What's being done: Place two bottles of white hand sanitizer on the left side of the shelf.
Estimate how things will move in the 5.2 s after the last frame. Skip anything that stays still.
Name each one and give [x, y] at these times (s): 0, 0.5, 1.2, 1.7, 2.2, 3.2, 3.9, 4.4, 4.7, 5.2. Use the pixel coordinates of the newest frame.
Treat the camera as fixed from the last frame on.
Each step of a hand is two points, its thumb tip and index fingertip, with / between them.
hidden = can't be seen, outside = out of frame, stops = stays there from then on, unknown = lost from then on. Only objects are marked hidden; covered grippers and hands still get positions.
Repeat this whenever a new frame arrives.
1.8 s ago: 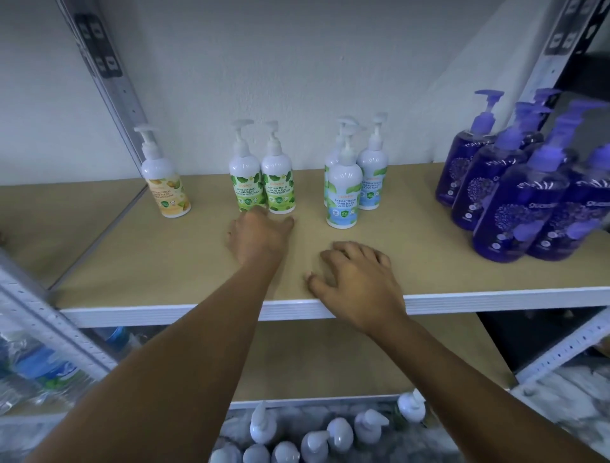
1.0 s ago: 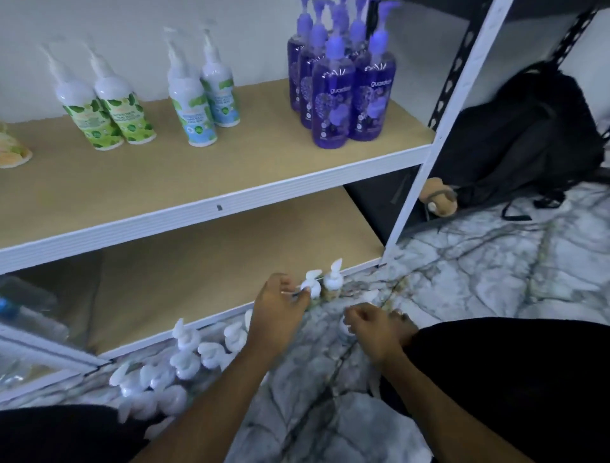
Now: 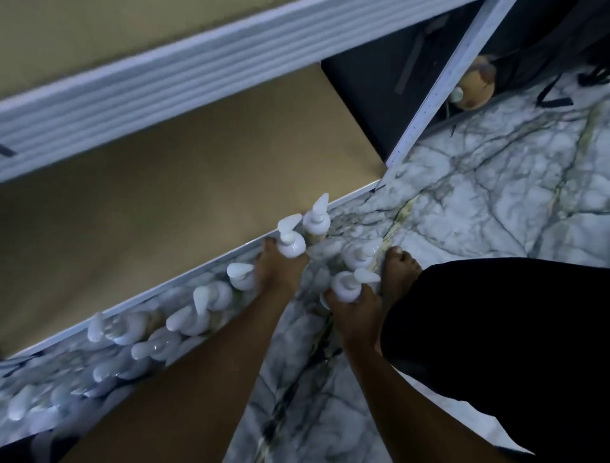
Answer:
white pump bottle with green label: [291, 244] [169, 232] outside outside hidden outside outside outside outside outside
white pump bottle with blue label: [345, 288] [309, 265] hidden outside hidden outside outside outside outside outside
left hand: [309, 247]/[282, 241] [187, 252]/[134, 217] unknown
right hand: [326, 290]/[343, 292] [276, 273]/[312, 249] unknown

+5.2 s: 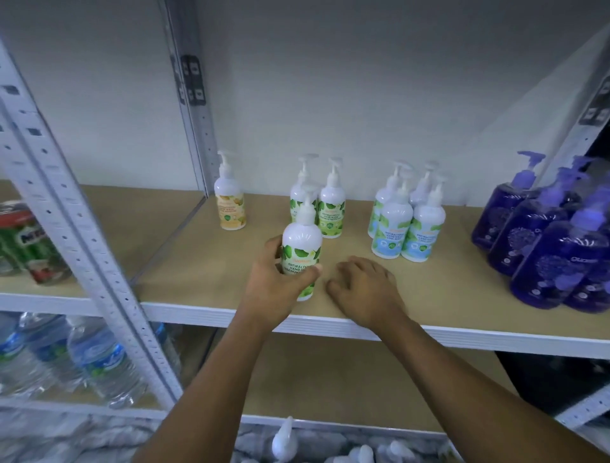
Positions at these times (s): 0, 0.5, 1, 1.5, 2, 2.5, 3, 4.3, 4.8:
white pump bottle with green label: [301, 253] [299, 252] [303, 220] stops
white pump bottle with yellow label: [470, 450] [470, 450] [470, 450] [470, 450] [470, 450] [470, 450] [470, 450] [465, 433] [323, 391]
white pump bottle with yellow label: hidden hidden hidden hidden hidden hidden outside outside [451, 363]
left hand: [318, 271]/[297, 241] [315, 286]/[285, 263] [316, 245]/[292, 234] [314, 240]/[293, 231] [316, 250]/[277, 233] [382, 361]/[361, 340] outside [498, 458]/[466, 389] [363, 365]/[343, 336]
right hand: [329, 277]/[337, 262] [329, 278]/[337, 266] [329, 276]/[339, 266] [329, 276]/[340, 265] [331, 279]/[341, 269] [431, 406]/[423, 398] outside outside [441, 335]/[442, 320]

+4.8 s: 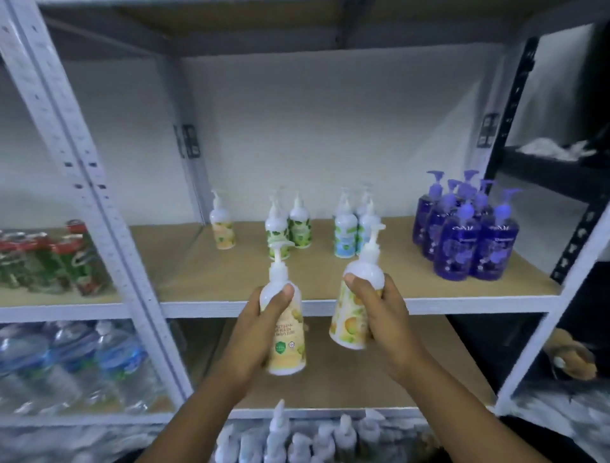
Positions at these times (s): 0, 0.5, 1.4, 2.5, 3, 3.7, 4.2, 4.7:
white pump bottle with yellow label: [283, 323] [257, 288] [234, 257] [191, 261] [194, 259] [192, 260] [198, 259] [204, 255]
white pump bottle with yellow label: [357, 298] [302, 270] [291, 270] [242, 249] [243, 234] [246, 225] stops
left hand: [296, 292]/[294, 290] [261, 286]/[257, 275] [257, 264]/[241, 257] [204, 255]/[198, 259] [206, 254]/[200, 259] [205, 255]/[197, 259] [210, 255]/[203, 259] [222, 256]/[208, 255]
right hand: [345, 278]/[349, 273] [294, 264]/[299, 261] [275, 273]/[288, 257] [227, 267]/[250, 242] [234, 253]/[247, 242] [235, 242]/[254, 231] [237, 242]/[257, 231] [242, 272]/[252, 269]

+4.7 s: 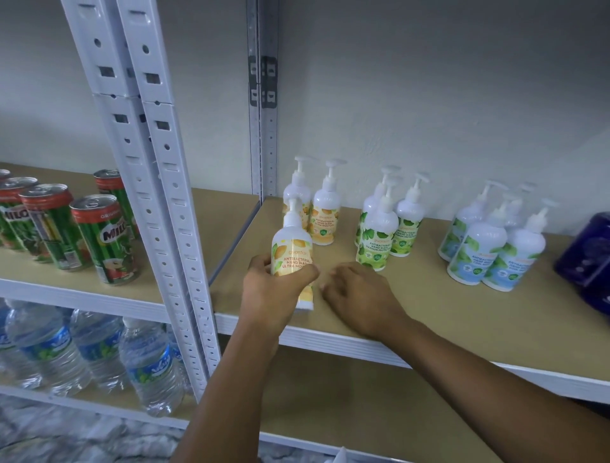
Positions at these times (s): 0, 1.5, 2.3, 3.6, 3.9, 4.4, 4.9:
white pump bottle with yellow label: [292, 261] [291, 219] [290, 218] [282, 221] stops
left hand: [317, 265]/[291, 257] [300, 248]/[282, 243] [299, 246]/[279, 244] outside outside outside outside
right hand: [326, 284]/[334, 278] [329, 284]/[335, 280] [329, 284]/[335, 281] outside outside outside outside

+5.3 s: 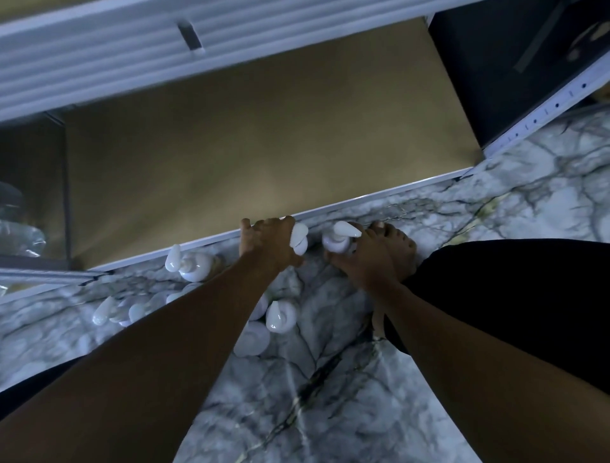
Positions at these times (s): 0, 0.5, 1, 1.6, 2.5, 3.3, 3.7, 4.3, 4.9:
white pump bottle with green label: [298, 242] [284, 218] hidden hidden hidden hidden hidden hidden hidden
white pump bottle with green label: [337, 240] [347, 216] hidden hidden hidden hidden hidden outside outside
left hand: [301, 259]/[291, 230] [301, 234]/[266, 217] unknown
right hand: [331, 246]/[349, 226] [338, 238]/[346, 187] unknown

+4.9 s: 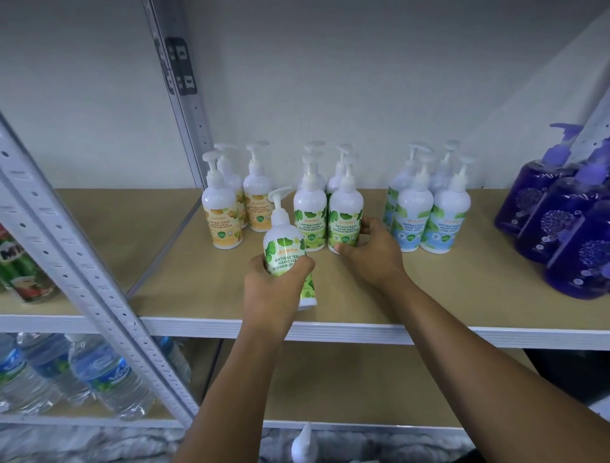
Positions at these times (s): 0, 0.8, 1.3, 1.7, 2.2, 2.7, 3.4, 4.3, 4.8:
white pump bottle with green label: [287, 257] [299, 254] [312, 261] [308, 248] [312, 234] [312, 236] [325, 257] stops
left hand: [308, 257]/[292, 257] [323, 262]/[302, 248] [339, 285]/[302, 248] [323, 282]/[288, 262] [320, 260]/[294, 244] [322, 268]/[285, 248] [393, 404]/[360, 376] outside outside
right hand: [336, 244]/[356, 223] [351, 255]/[358, 249] [353, 286]/[361, 267] [353, 286]/[361, 266] [353, 285]/[362, 267] [354, 286]/[362, 269] outside outside outside

